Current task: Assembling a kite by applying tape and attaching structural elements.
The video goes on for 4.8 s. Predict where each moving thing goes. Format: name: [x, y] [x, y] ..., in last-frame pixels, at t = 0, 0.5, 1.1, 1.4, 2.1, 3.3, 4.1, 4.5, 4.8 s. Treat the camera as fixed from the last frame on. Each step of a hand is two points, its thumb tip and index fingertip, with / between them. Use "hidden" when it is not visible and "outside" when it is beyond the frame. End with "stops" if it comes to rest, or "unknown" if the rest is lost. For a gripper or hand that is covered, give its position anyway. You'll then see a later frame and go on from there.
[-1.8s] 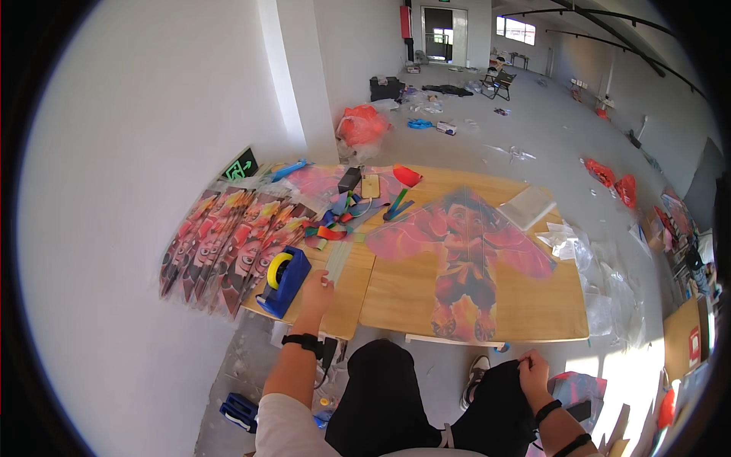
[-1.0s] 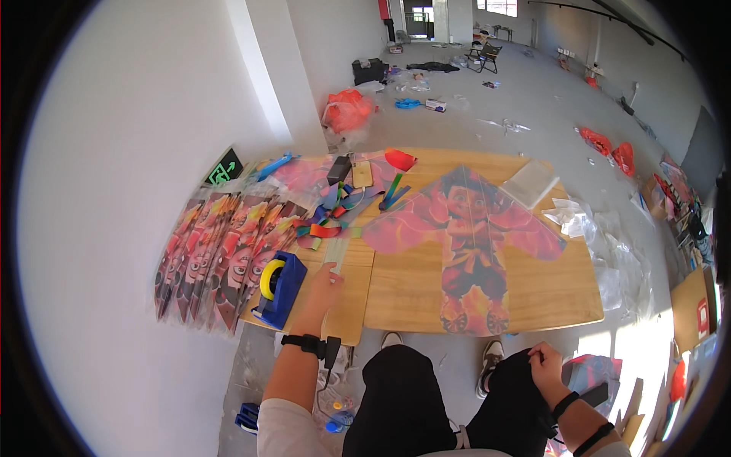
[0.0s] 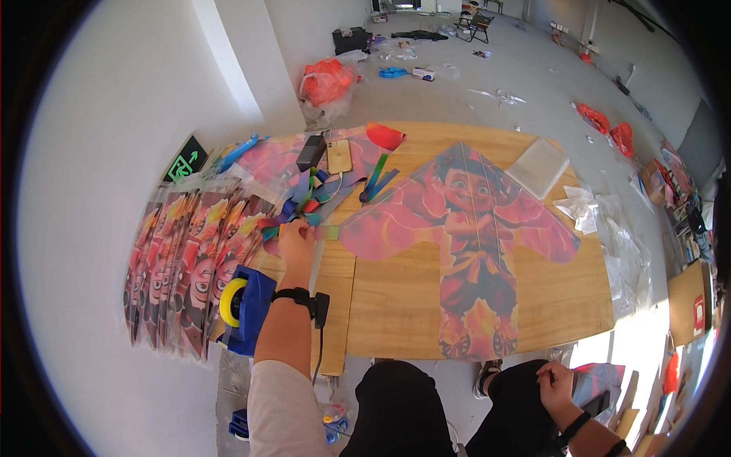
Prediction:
rainbow ribbon strip: [302, 222] [299, 221] [272, 191] [261, 168] [162, 63] [503, 454] [552, 439] outside outside
left hand: [311, 230]/[306, 227] [307, 227]/[296, 224] [271, 183]/[268, 187] [254, 154]/[250, 156] [142, 37]/[132, 32] outside outside/[484, 453] [497, 435]/[516, 431] [500, 455]/[514, 449]
right hand: [548, 372]/[541, 375] [545, 374]/[540, 375] [541, 372]/[536, 373] [540, 372]/[535, 374] [535, 369]/[532, 368] [551, 423]/[515, 418] [625, 409]/[626, 401] outside outside

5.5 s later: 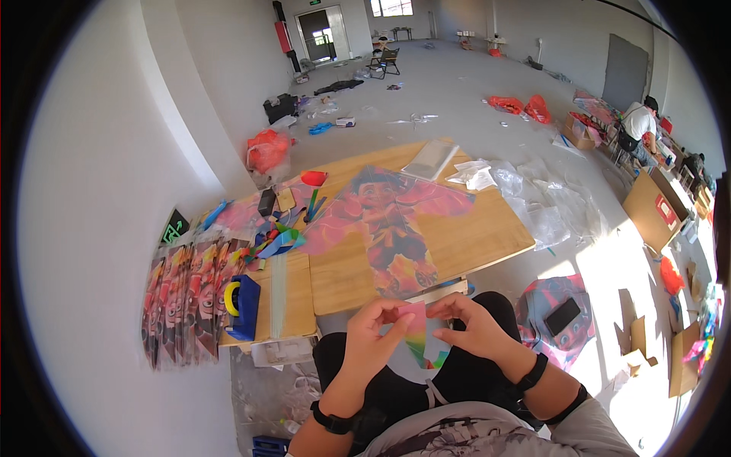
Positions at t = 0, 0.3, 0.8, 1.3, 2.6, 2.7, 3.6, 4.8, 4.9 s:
rainbow ribbon strip: [416, 331] [422, 338] [431, 334] [459, 335] [451, 341] [451, 340] [434, 339] [431, 363] [430, 362]
left hand: [408, 319]/[405, 309] [418, 321]/[412, 311] [404, 323]/[396, 306] [230, 331]/[224, 326] [236, 339]/[239, 345] [237, 340]/[240, 345] [308, 349]/[292, 316] [420, 341]/[417, 329] [420, 341]/[417, 329]
right hand: [436, 333]/[434, 312] [427, 325]/[428, 319] [437, 330]/[439, 328] [464, 332]/[464, 325] [457, 339]/[456, 329] [457, 340]/[456, 329] [435, 334]/[433, 324] [434, 358]/[432, 353] [434, 358]/[432, 353]

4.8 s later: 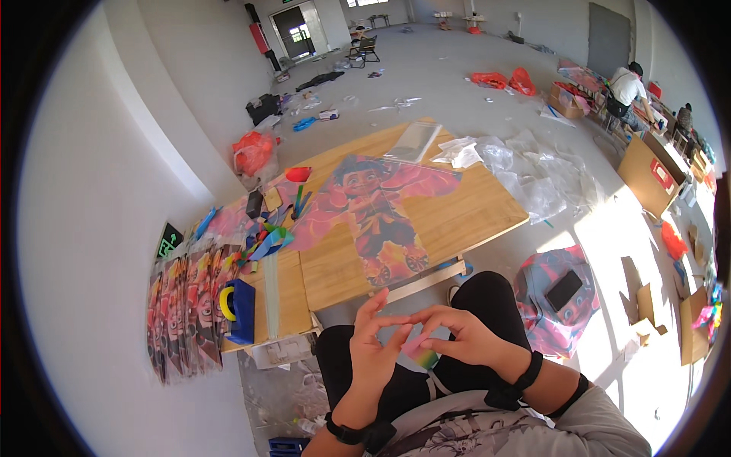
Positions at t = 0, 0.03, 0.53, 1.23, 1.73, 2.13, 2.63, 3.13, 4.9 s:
left hand: [410, 330]/[405, 318] [410, 330]/[405, 318] [415, 339]/[400, 311] [397, 331]/[389, 310] [402, 336]/[401, 305] [375, 320]/[412, 320] [376, 318]/[412, 322] [377, 320]/[409, 322] [413, 341]/[407, 320]
right hand: [425, 347]/[422, 342] [425, 346]/[422, 342] [426, 354]/[423, 350] [428, 340]/[426, 335] [427, 334]/[427, 331] [430, 325]/[429, 324] [430, 328]/[429, 328] [429, 330]/[427, 330] [421, 336]/[420, 333]

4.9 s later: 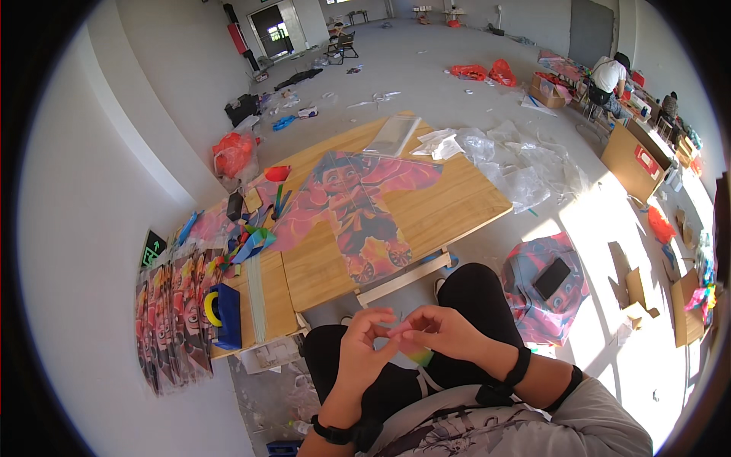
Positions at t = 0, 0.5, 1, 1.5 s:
left hand: [400, 338]/[392, 318] [405, 341]/[398, 321] [400, 335]/[390, 314] [398, 330]/[377, 300]

